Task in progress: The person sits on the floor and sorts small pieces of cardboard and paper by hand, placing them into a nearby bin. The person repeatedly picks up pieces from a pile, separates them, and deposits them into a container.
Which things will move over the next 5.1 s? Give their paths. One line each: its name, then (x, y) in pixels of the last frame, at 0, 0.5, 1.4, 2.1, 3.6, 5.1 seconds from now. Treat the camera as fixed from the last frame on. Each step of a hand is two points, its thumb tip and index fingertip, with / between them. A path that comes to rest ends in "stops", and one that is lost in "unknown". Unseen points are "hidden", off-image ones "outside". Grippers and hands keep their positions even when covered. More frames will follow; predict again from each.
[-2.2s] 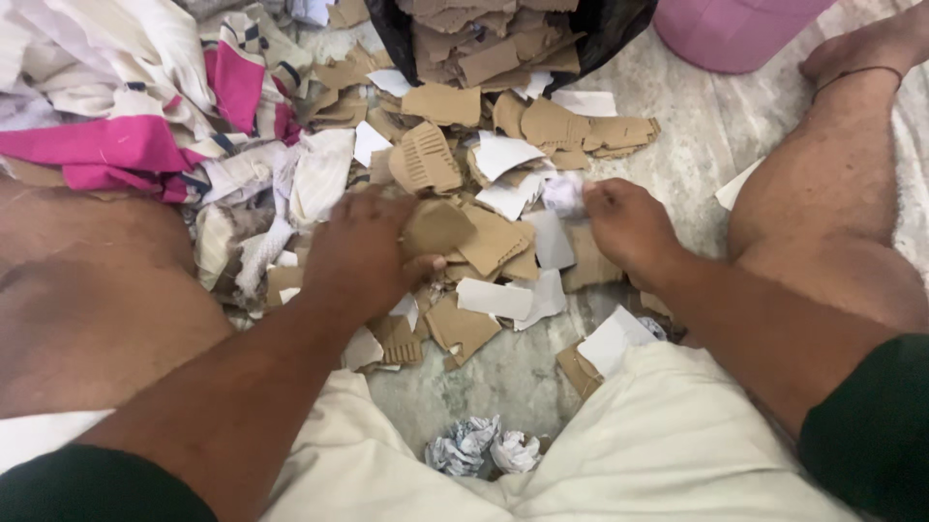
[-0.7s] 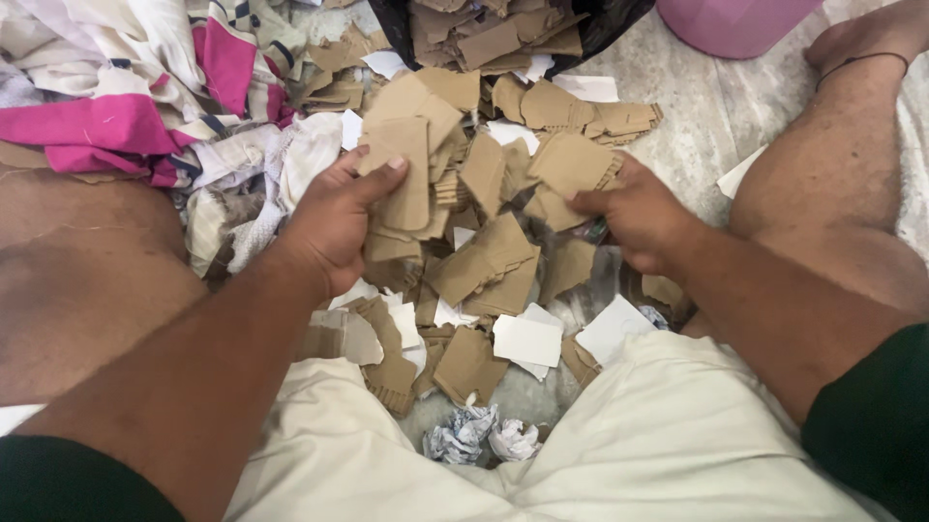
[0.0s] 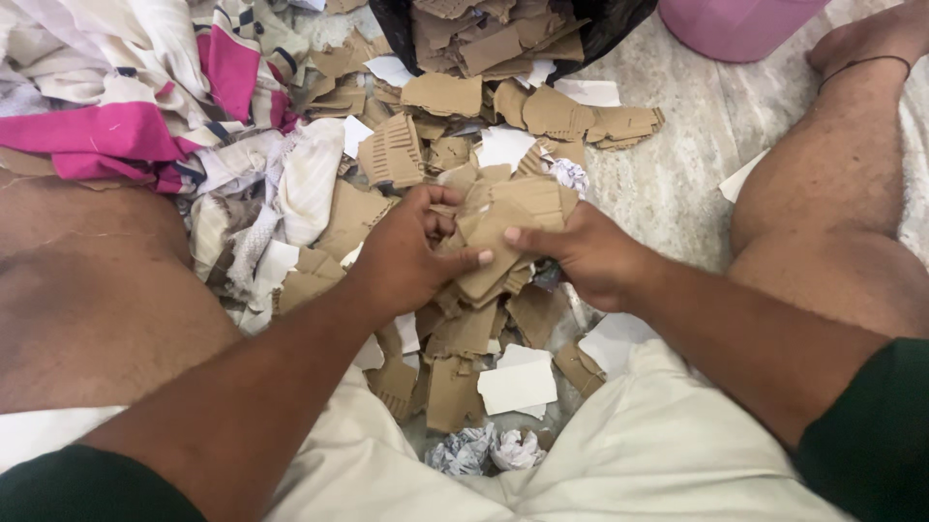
stack of brown cardboard scraps: (501, 235) (492, 227) (508, 298) hidden hidden hidden
gray-white crumpled printed paper ball: (651, 322) (651, 322) (651, 322) (651, 322) hidden (530, 223)
left hand: (490, 255)/(457, 199) (483, 240)/(481, 216) (411, 187)/(404, 178) (374, 176)/(369, 172) (417, 373)/(380, 377) (460, 257)/(409, 185)
right hand: (513, 230)/(501, 203) (512, 218)/(523, 176) (526, 267)/(495, 222) outside (588, 389)/(602, 391) (498, 257)/(503, 212)

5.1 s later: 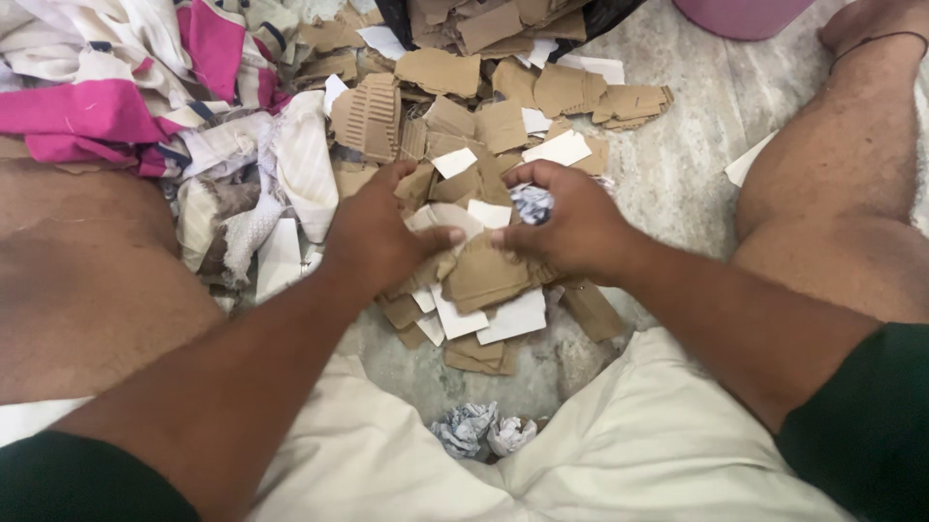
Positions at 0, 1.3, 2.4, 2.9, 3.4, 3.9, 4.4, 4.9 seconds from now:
handful of cardboard and white paper: (476, 261) (499, 226) hidden hidden hidden hidden hidden hidden
handful of cardboard scraps: hidden hidden (504, 228) (479, 205) (498, 182) (484, 191) (474, 212) (476, 165)
gray-white crumpled printed paper ball: (531, 203) hidden hidden (517, 267) (517, 267) (551, 250) (523, 276) (523, 276)
left hand: (459, 239)/(405, 164) (341, 122)/(349, 120) (427, 216)/(380, 168) (479, 260)/(461, 177) (479, 241)/(452, 145) (404, 175)/(397, 159) (447, 187)/(433, 174) (418, 134)/(413, 134)
right hand: (497, 239)/(503, 192) (498, 217)/(474, 220) (538, 245)/(567, 177) (487, 226)/(494, 182) (514, 199)/(505, 186) (563, 171)/(560, 157) (521, 191)/(500, 179) (508, 150)/(510, 138)

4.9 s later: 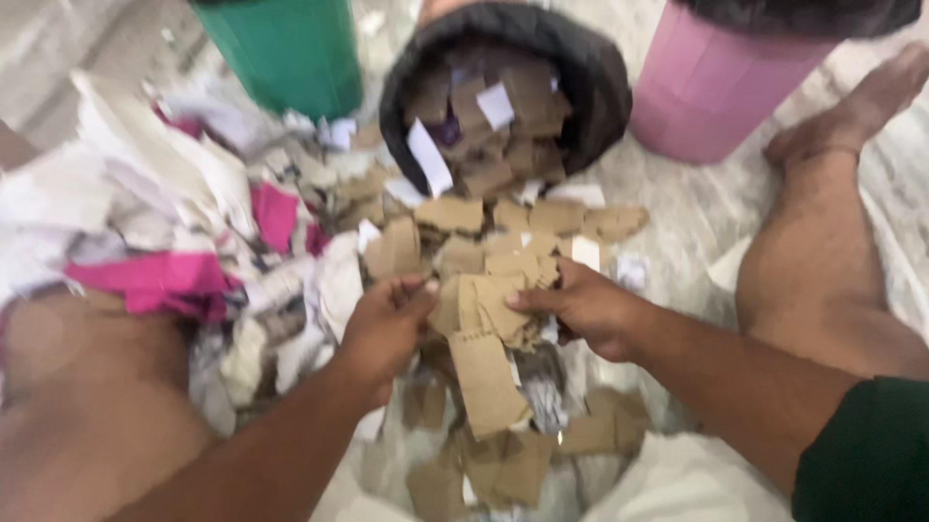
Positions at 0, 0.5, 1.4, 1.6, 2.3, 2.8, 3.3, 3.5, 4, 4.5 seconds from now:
orange bin with black liner: (502, 90) (502, 90) (509, 63) (514, 73) (510, 74) (519, 70) (501, 105) (517, 112) (553, 129) (546, 130)
handful of cardboard scraps: (486, 312) (473, 96) hidden hidden hidden hidden hidden hidden hidden hidden
left hand: (435, 289)/(431, 285) (417, 244)/(416, 246) (396, 207)/(391, 201) (397, 207)/(393, 204) (402, 217)/(401, 216) (408, 238)/(406, 234) (411, 224)/(397, 214) (409, 204)/(378, 182) (456, 174)/(432, 141) (447, 175)/(417, 142)
right hand: (512, 301)/(514, 286) (535, 108)/(541, 128) (587, 19)/(571, 32) outside/(582, 0) (606, 2)/(592, 9) (614, 39)/(620, 37) (583, 109)/(601, 100) (586, 150)/(640, 130) (495, 220)/(492, 194) (499, 204)/(502, 182)

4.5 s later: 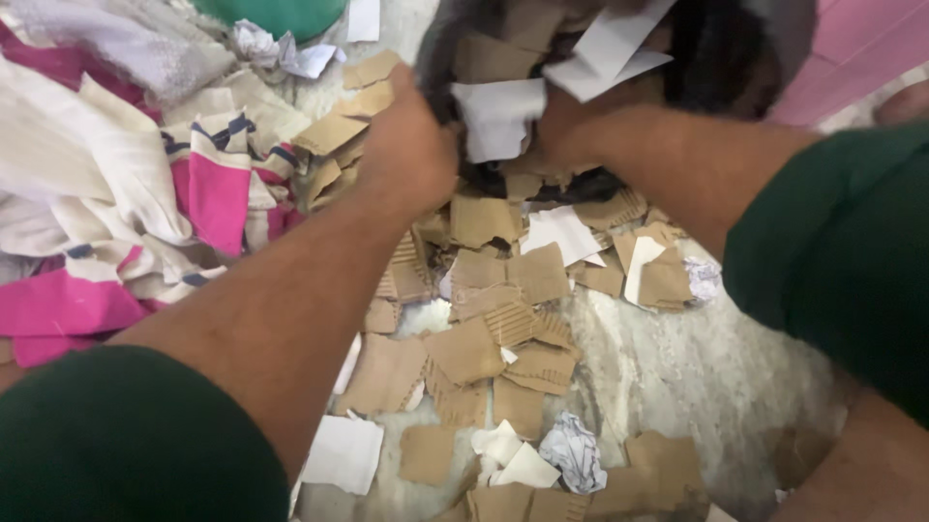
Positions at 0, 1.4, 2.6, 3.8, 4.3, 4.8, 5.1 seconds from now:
orange bin with black liner: (610, 73) (660, 173) (660, 173) (660, 173) (630, 201) (582, 183) (594, 174)
bunch of white paper and cardboard pieces: hidden (514, 290) (551, 320) (608, 277) (604, 243) (516, 126) (514, 105)
left hand: (449, 126)/(403, 75) (503, 371)/(450, 284) (548, 438)/(544, 340) (431, 202)/(405, 171) (455, 132)/(437, 91) (430, 179)/(406, 85) (424, 169)/(379, 84)
right hand: (518, 153)/(520, 118) (556, 360)/(556, 296) (556, 353)/(569, 299) (637, 308)/(644, 245) (607, 284)/(644, 214) (510, 170)/(481, 97) (510, 168)/(478, 88)

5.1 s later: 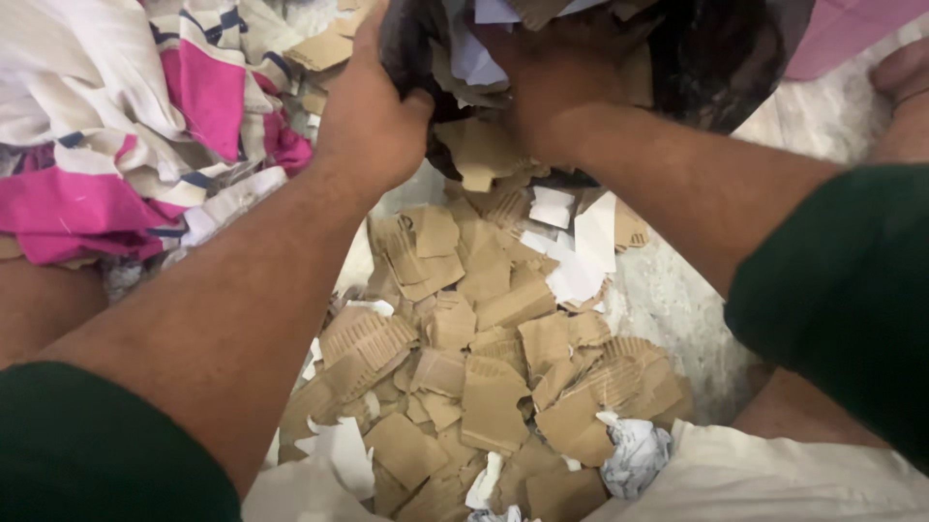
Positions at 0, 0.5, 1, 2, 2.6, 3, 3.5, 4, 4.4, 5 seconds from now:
orange bin with black liner: (595, 70) outside stops
handful of cardboard scraps: hidden hidden (512, 329) (525, 159) (557, 138) (550, 118) (523, 51) (524, 57) hidden hidden
left hand: (420, 97)/(381, 0) (445, 236)/(388, 177) (490, 451)/(468, 272) (465, 208)/(476, 183) (551, 182)/(555, 179) (470, 91)/(481, 116) (456, 81)/(463, 104) (472, 109)/(472, 118) (495, 144)/(477, 127) (495, 166)/(479, 148)
right hand: (506, 110)/(480, 21) (553, 219)/(562, 190) (593, 430)/(578, 262) (650, 181)/(621, 177) (598, 156)/(573, 118) (587, 116)/(578, 107) outside (596, 31)/(564, 34) (592, 109)/(571, 112) (585, 153)/(581, 154)

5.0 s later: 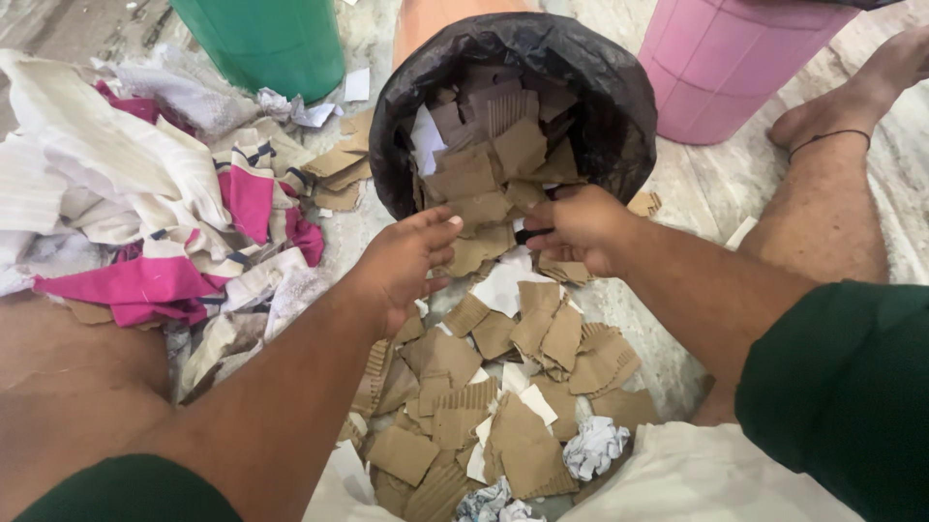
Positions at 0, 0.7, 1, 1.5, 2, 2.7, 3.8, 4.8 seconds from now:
handful of cardboard scraps: hidden (514, 344) (489, 315) (489, 221) (503, 165) (468, 136) (495, 133) (473, 158)
left hand: (455, 221)/(449, 213) (476, 426)/(446, 293) (459, 351)/(430, 305) (473, 226)/(455, 196) (470, 173)/(474, 170) (454, 150)/(458, 140) (439, 105)/(461, 99) (451, 261)/(424, 254)
right hand: (533, 208)/(532, 210) (573, 398)/(564, 274) (516, 347)/(508, 297) (497, 211)/(492, 203) (518, 159)/(512, 154) (524, 161)/(516, 148) (518, 144)/(514, 130) (582, 254)/(603, 241)

